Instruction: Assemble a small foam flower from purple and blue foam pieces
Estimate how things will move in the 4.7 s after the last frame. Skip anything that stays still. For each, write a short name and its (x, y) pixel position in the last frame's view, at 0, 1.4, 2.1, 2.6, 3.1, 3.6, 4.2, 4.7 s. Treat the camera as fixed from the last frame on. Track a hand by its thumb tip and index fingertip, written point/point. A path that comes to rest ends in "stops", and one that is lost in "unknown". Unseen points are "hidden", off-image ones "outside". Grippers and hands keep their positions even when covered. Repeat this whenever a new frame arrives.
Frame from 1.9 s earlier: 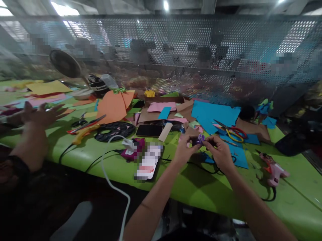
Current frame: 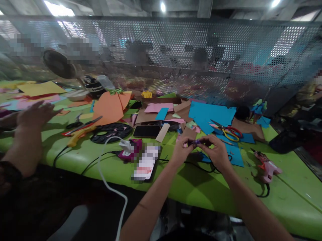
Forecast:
left hand: (197, 144)/(196, 144) (198, 145)/(196, 144) (195, 142)/(192, 140) (195, 143)/(191, 138) (195, 142)/(193, 136) (197, 146)/(195, 139) (195, 140)/(195, 140) (197, 141)/(195, 142)
right hand: (199, 144)/(199, 142) (198, 145)/(200, 144) (207, 139)/(208, 139) (206, 139)/(209, 142) (204, 140)/(202, 138) (197, 144)/(199, 142) (202, 141)/(203, 142) (199, 143)/(201, 144)

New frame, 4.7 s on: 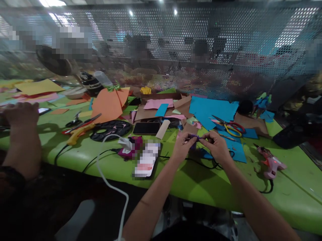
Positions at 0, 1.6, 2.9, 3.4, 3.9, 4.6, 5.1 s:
purple foam flower: (194, 137) hidden (176, 137) stops
left hand: (197, 137)/(196, 139) (175, 134)/(183, 125) (165, 138)/(182, 128) (164, 138)/(181, 129) (165, 138)/(181, 130) (164, 138)/(178, 129) (162, 138)/(175, 130)
right hand: (200, 139)/(202, 141) (187, 162)/(181, 143) (184, 168)/(177, 155) (186, 166)/(178, 154) (186, 163)/(179, 152) (186, 158)/(180, 151) (183, 153)/(177, 151)

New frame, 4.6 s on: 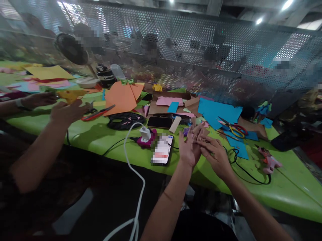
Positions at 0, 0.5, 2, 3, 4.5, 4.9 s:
blue foam flower: hidden hidden (208, 124) (201, 120) (196, 121) (197, 120)
left hand: (181, 131)/(194, 124) (178, 130)/(190, 125) (207, 133)/(208, 130) (201, 129)/(201, 129) (198, 125)/(203, 129) (195, 125)/(203, 128)
right hand: (201, 148)/(196, 142) (197, 144)/(192, 142) (223, 136)/(225, 136) (207, 130)/(207, 130) (201, 130)/(202, 130) (204, 130)/(207, 129)

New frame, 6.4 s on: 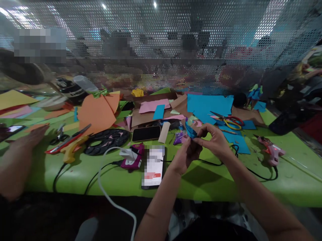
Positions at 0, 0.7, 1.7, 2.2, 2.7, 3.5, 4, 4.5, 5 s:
blue foam flower: (191, 131) (193, 132) (186, 130) (186, 130) (184, 129) (185, 130) (185, 128) (190, 125) (193, 126)
left hand: (191, 135)/(199, 137) (193, 138)/(200, 144) (190, 135)/(197, 133) (186, 132)/(196, 133) (185, 133)/(194, 135) (186, 133)/(197, 132) (189, 134)/(195, 129) (193, 138)/(192, 134) (195, 138)/(193, 134)
right hand: (195, 138)/(201, 137) (196, 141)/(203, 139) (195, 155)/(191, 137) (199, 152)/(192, 134) (195, 153)/(190, 135) (193, 153)/(188, 137) (195, 150)/(189, 136) (195, 148)/(191, 133) (198, 146)/(191, 132)

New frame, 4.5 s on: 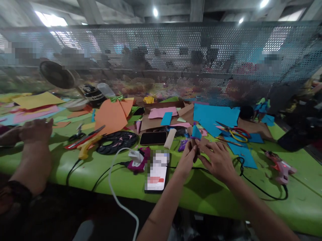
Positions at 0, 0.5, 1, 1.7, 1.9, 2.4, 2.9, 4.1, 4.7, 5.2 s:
blue foam flower: (196, 133) (199, 134) (203, 136) (205, 137) (206, 136) (206, 137) (207, 138) (202, 134) (199, 133) hidden
right hand: (199, 156)/(196, 141) (202, 155)/(197, 140) (204, 156)/(199, 141) (205, 157)/(201, 141) (205, 157)/(201, 141) (205, 156)/(201, 142) (204, 157)/(201, 143) (205, 157)/(203, 139) (204, 158)/(200, 142) (203, 158)/(200, 142)

